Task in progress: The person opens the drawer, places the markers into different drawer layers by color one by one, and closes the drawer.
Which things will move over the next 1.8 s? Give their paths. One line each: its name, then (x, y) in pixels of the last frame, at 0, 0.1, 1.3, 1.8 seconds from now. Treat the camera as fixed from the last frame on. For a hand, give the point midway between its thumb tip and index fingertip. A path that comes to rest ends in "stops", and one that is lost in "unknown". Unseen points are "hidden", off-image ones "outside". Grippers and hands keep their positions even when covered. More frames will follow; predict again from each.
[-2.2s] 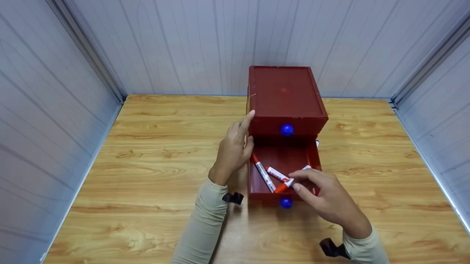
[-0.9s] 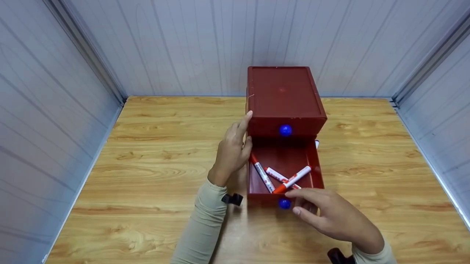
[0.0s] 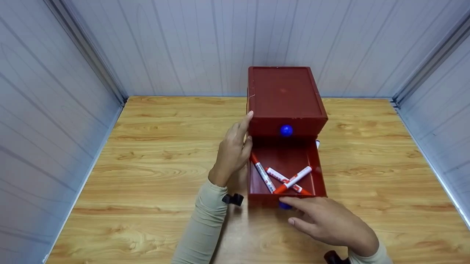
red middle drawer with blue knob: (286, 175) (286, 175) (286, 162) (286, 157)
right hand: (279, 209) (279, 209) (280, 189) (281, 179)

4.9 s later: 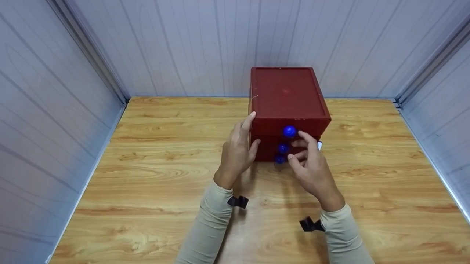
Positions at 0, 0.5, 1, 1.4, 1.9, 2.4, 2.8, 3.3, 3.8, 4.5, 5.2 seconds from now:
red top drawer with blue knob: (289, 128) (289, 128) (290, 130) (291, 134) (293, 140) (293, 145) (294, 149) stops
right hand: (290, 142) (285, 136) (286, 137) (288, 145) (291, 159) (293, 170) (295, 180) (296, 188) (300, 189) (333, 182) (345, 165)

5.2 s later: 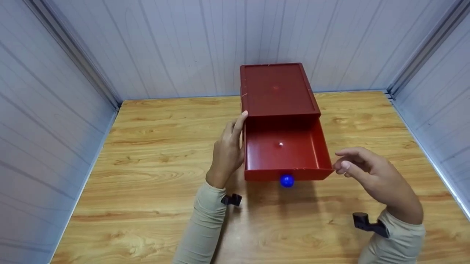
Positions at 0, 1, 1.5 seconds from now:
right hand: (336, 159) (305, 156) unknown

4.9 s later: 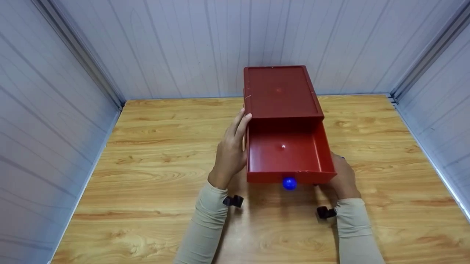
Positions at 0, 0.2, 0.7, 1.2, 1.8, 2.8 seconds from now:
white marker with blue cap: hidden hidden hidden hidden (334, 154) (340, 132)
white marker with blue cap: hidden (321, 183) (333, 188) (333, 185) (340, 183) (340, 183)
right hand: (319, 158) (320, 162) (327, 166) (327, 163) (333, 155) (342, 145)

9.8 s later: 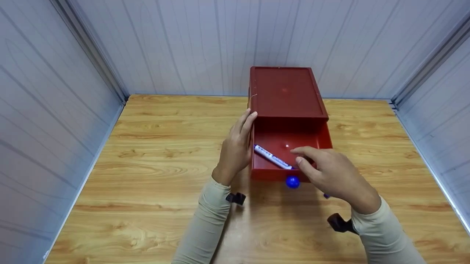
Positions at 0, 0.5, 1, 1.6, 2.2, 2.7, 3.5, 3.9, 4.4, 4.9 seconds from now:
white marker with blue cap: (327, 196) (327, 196) (327, 196) (327, 196) (327, 196) (327, 196) (327, 196) (327, 196) (327, 196) (340, 182)
right hand: (290, 155) (304, 150) (327, 144) (345, 145) (345, 151) (343, 159) (340, 170) (338, 174) (338, 177) (338, 179)

